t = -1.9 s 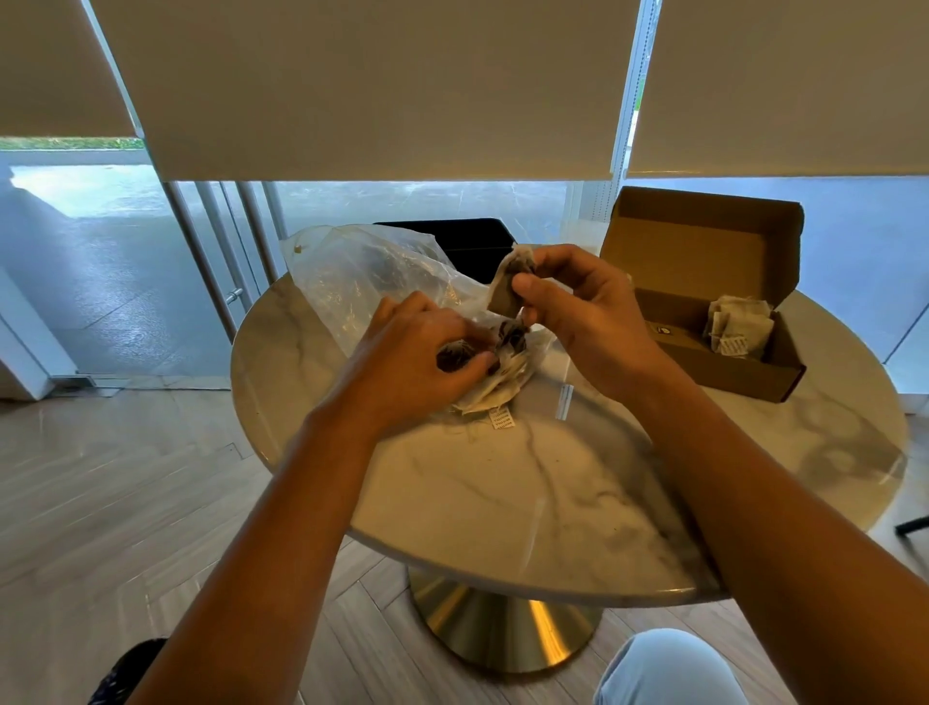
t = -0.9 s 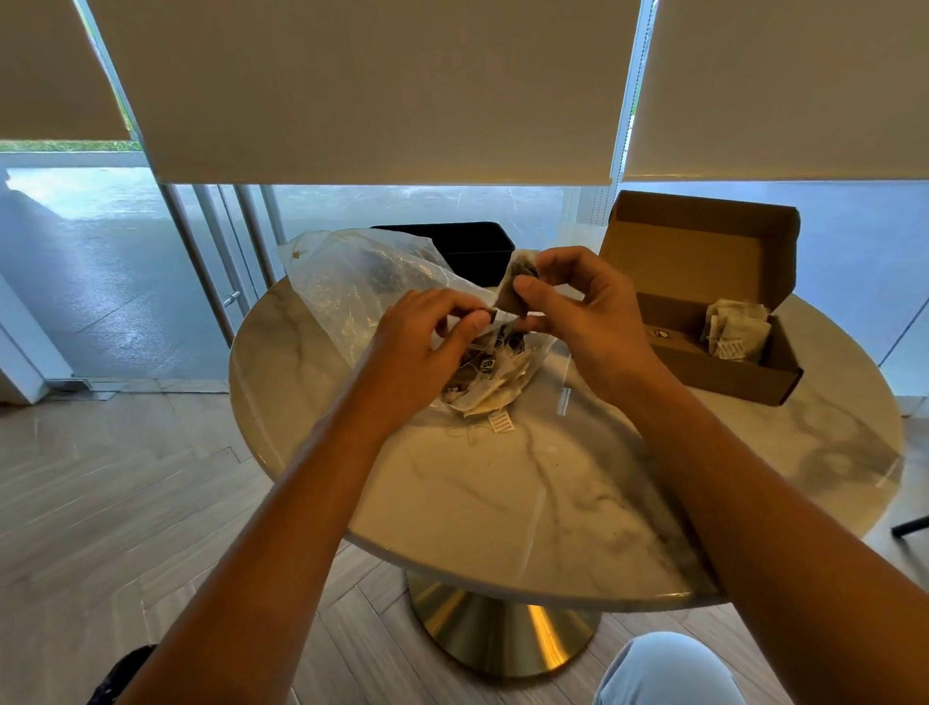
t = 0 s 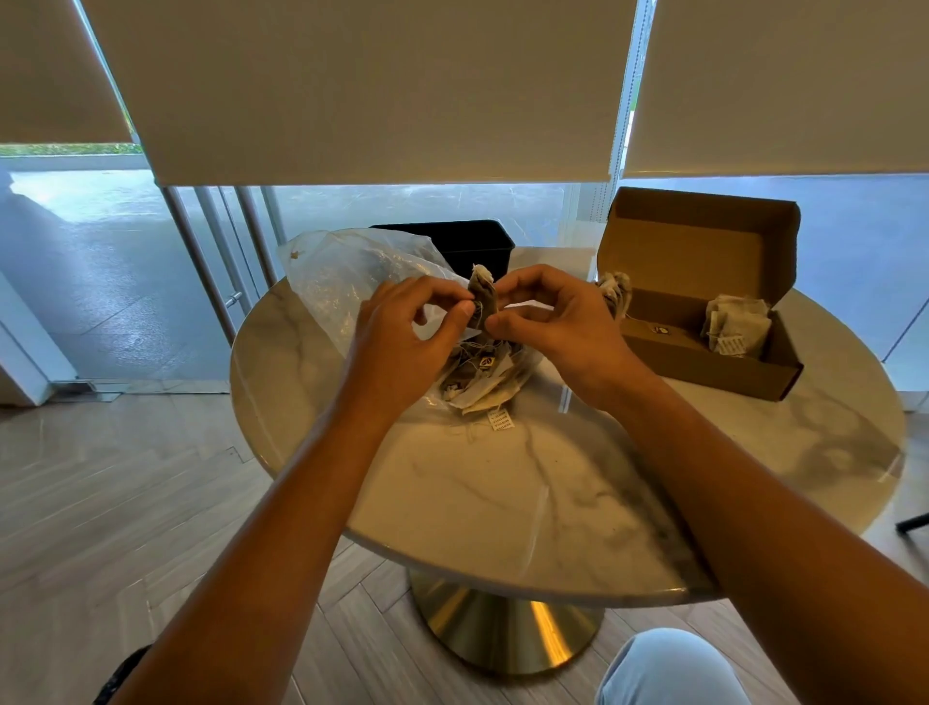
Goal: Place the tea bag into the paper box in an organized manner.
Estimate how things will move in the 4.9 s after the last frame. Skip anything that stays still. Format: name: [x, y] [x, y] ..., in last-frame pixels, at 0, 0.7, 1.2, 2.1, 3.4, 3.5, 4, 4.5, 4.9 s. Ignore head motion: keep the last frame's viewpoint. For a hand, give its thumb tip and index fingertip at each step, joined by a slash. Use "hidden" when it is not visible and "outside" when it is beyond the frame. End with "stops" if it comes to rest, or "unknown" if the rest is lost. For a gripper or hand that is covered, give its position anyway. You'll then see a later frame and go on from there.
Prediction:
bunch of dark tea bags: [482, 295] [503, 299] [502, 301] [476, 326] [500, 273] [502, 274] [476, 293] [486, 296] [600, 243]
left hand: [463, 304]/[463, 294] [472, 395]/[459, 370] [477, 396]/[441, 375] [459, 321]/[443, 293] [477, 339]/[485, 326] [469, 321]/[479, 307] [461, 314]/[456, 296] [467, 318]/[466, 298] [567, 269]/[572, 262]
right hand: [493, 322]/[496, 292] [508, 313]/[512, 290] [505, 316]/[509, 293] [499, 327]/[501, 310] [511, 296]/[519, 276] [511, 294]/[521, 277] [497, 315]/[497, 301] [493, 317]/[504, 288] [599, 262]/[618, 227]

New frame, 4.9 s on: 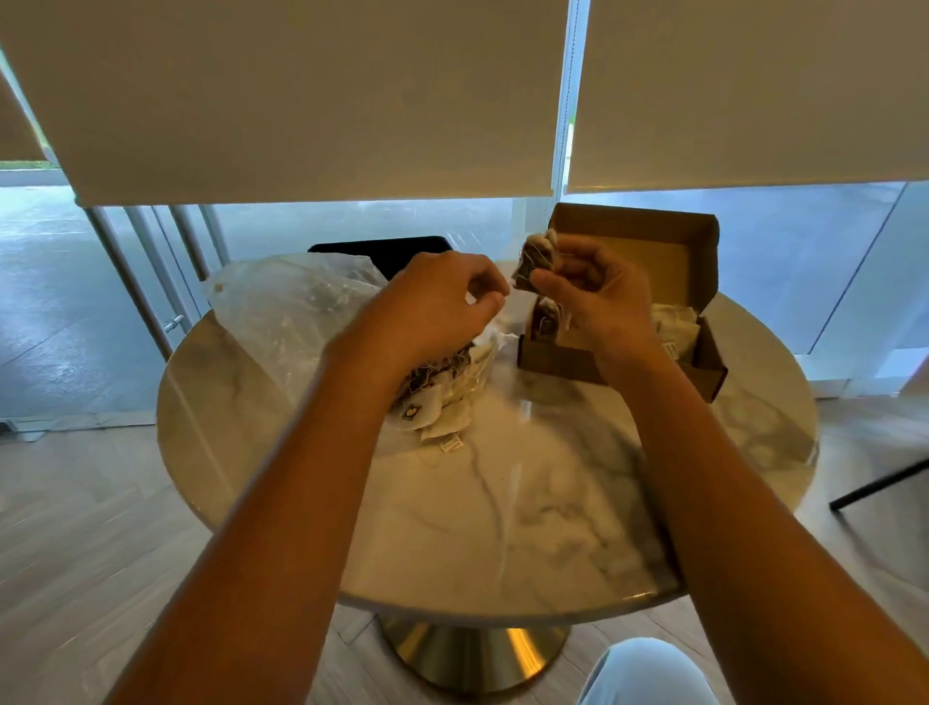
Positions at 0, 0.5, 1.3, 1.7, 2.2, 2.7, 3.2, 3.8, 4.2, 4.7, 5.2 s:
bunch of dark tea bags: [536, 260] [553, 308] [552, 310] [551, 310] [551, 310] hidden hidden hidden hidden hidden hidden
bunch of pale tea bags: hidden hidden hidden hidden [430, 372] [439, 333] [471, 284] [450, 334] [455, 334] [456, 339] [473, 301]
left hand: [504, 287]/[510, 279] [537, 328]/[533, 322] [489, 309]/[494, 297] [428, 401]/[419, 390] [422, 372]/[415, 361] [420, 362]/[415, 358] [446, 411]/[436, 397] [447, 398]/[423, 381] [437, 377]/[433, 371] [421, 356]/[416, 348] [458, 401]/[451, 379]
right hand: [536, 278]/[552, 244] [548, 333]/[554, 318] [529, 291]/[527, 282] [459, 350]/[440, 347] [442, 376]/[430, 361] [460, 339]/[456, 328] [485, 296]/[482, 288] [463, 341]/[465, 320] [466, 343]/[460, 324] [467, 336]/[465, 324] [490, 297]/[489, 286]

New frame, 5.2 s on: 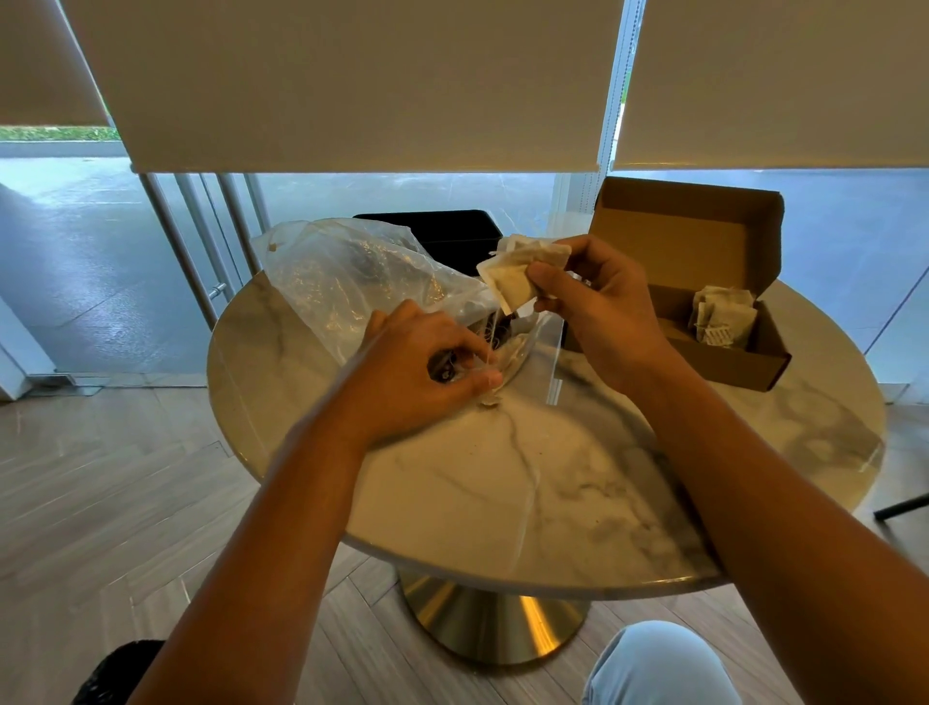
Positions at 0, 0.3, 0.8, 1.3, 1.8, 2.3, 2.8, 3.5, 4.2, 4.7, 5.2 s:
bunch of pale tea bags: [520, 272] [526, 267] [523, 260] [517, 275] [497, 299] [501, 288] [490, 299] [723, 295] [741, 315] [725, 314] [729, 319]
left hand: [500, 371]/[493, 350] [508, 410]/[507, 388] [527, 367]/[516, 332] [493, 314]/[492, 308] [473, 308]/[463, 294] [480, 307]/[455, 297] [473, 307]/[462, 284] [682, 318]/[683, 304] [689, 347]/[699, 336] [687, 349]/[700, 334] [624, 326]/[628, 311]
right hand: [538, 268]/[537, 257] [543, 265]/[544, 254] [540, 259]/[543, 248] [534, 273]/[536, 265] [504, 308]/[499, 295] [507, 305]/[510, 282] [508, 308]/[493, 290] [719, 278]/[724, 275] [739, 322]/[744, 290] [731, 329]/[711, 320] [667, 294]/[659, 292]

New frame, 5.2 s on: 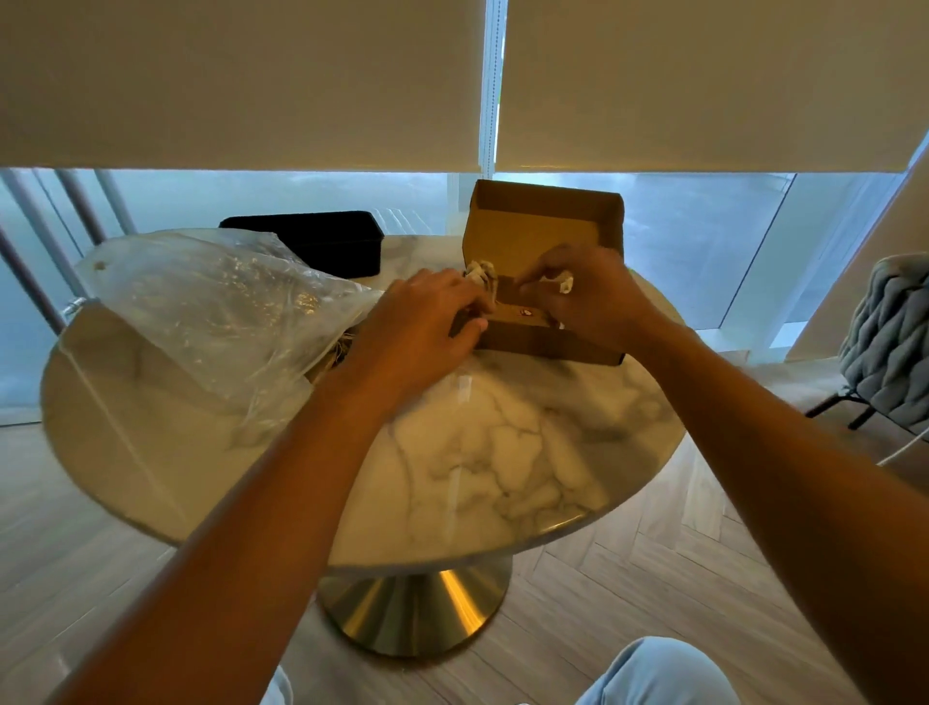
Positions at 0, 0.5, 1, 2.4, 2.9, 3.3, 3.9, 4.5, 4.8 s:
bunch of pale tea bags: hidden hidden hidden [374, 266] [358, 294] [346, 311] [379, 273] [364, 300] [345, 315]
left hand: [486, 318]/[491, 304] [319, 350]/[330, 338] [357, 352]/[354, 343] [361, 365]/[357, 349] [328, 329]/[322, 309] [329, 332]/[313, 311] [371, 369]/[358, 352] [324, 324]/[316, 310] [308, 309]/[298, 299]
right hand: [524, 286]/[519, 285] [370, 314]/[347, 309] [390, 318]/[359, 314] [389, 275]/[380, 266] [376, 301]/[372, 288] [359, 329]/[350, 310] [386, 288]/[389, 275] [382, 298]/[379, 284] [370, 317]/[361, 307]

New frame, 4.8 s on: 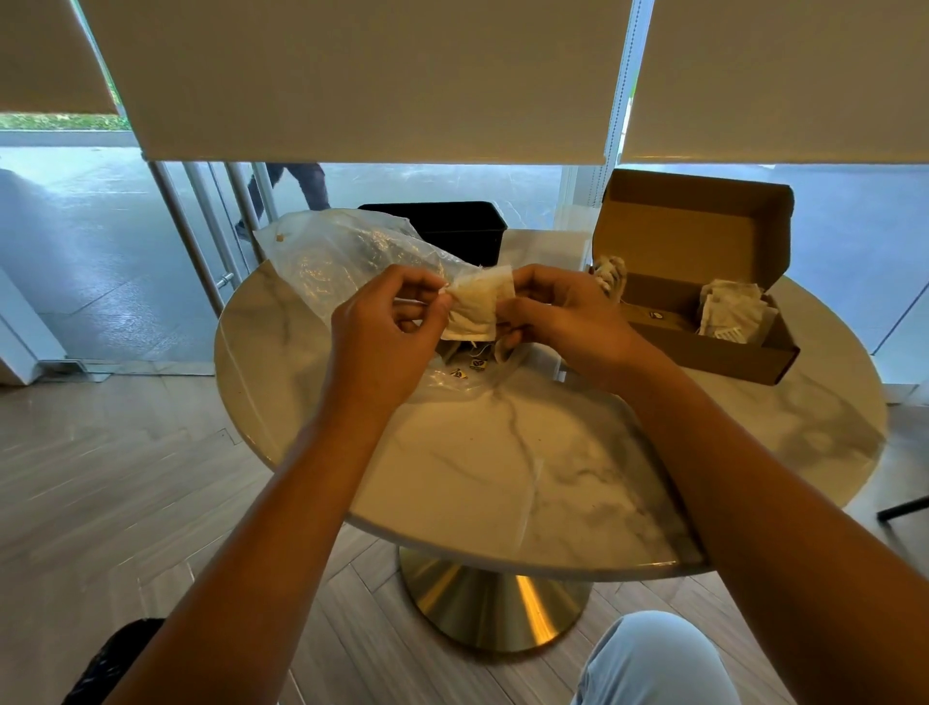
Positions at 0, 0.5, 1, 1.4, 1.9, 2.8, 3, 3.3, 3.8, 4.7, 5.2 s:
bunch of pale tea bags: [478, 302] [487, 288] [529, 283] [542, 247] [569, 243] [540, 272] [537, 275] [530, 288] [611, 261] [738, 313] [735, 313]
left hand: [446, 293]/[437, 283] [468, 305]/[449, 263] [513, 306]/[502, 269] [542, 325]/[546, 309] [503, 276]/[502, 278] [514, 297]/[527, 266] [517, 303]/[521, 262] [514, 297]/[506, 259] [561, 247]/[566, 228] [704, 344]/[707, 331] [695, 341]/[704, 329]
right hand: [500, 307]/[491, 296] [505, 295]/[495, 284] [541, 291]/[536, 271] [554, 253]/[552, 234] [577, 252]/[575, 237] [546, 279]/[544, 267] [541, 285]/[533, 273] [531, 305]/[527, 290] [609, 273]/[616, 256] [745, 328]/[759, 297] [759, 313]/[749, 309]

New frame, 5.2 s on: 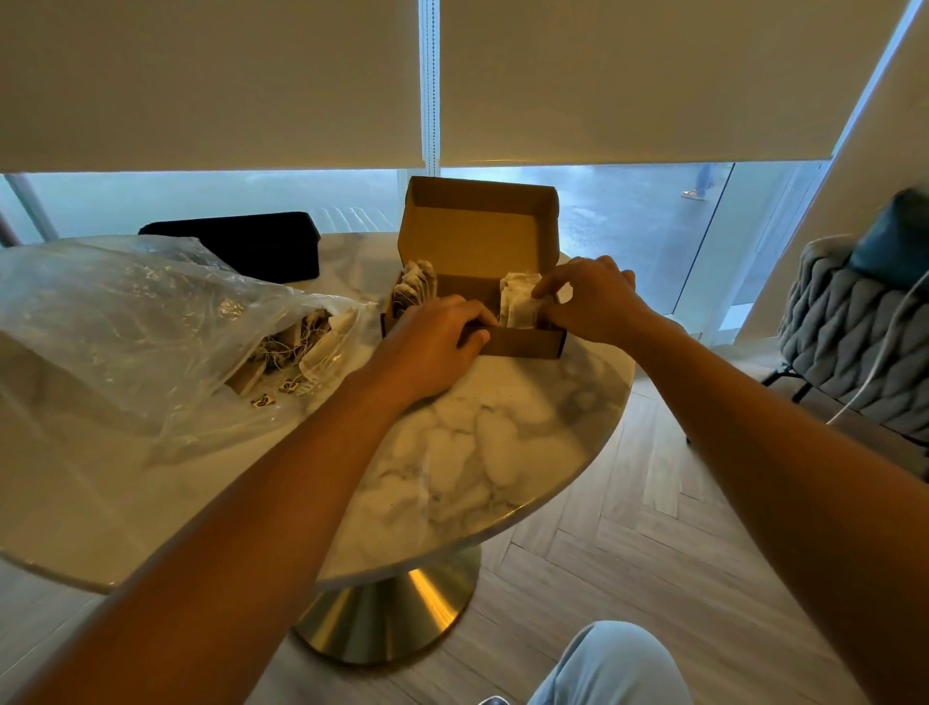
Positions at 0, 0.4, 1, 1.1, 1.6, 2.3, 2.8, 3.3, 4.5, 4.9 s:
bunch of pale tea bags: hidden hidden hidden hidden [299, 326] [309, 265] [296, 312] [323, 273] [312, 296] [314, 290]
left hand: [487, 330]/[495, 318] [469, 317]/[474, 306] [299, 351]/[295, 338] [312, 352]/[297, 350] [279, 321]/[276, 304] [302, 347]/[307, 341] [263, 309]/[266, 295] [291, 344]/[286, 338] [268, 327]/[264, 307] [262, 319]/[263, 298]
right hand: [539, 299]/[533, 295] [521, 286]/[516, 276] [329, 322]/[311, 319] [325, 316]/[304, 314] [303, 318]/[299, 306] [327, 277]/[337, 272] [302, 322]/[296, 301] [336, 271]/[336, 258] [306, 298]/[313, 281] [316, 291]/[318, 273]

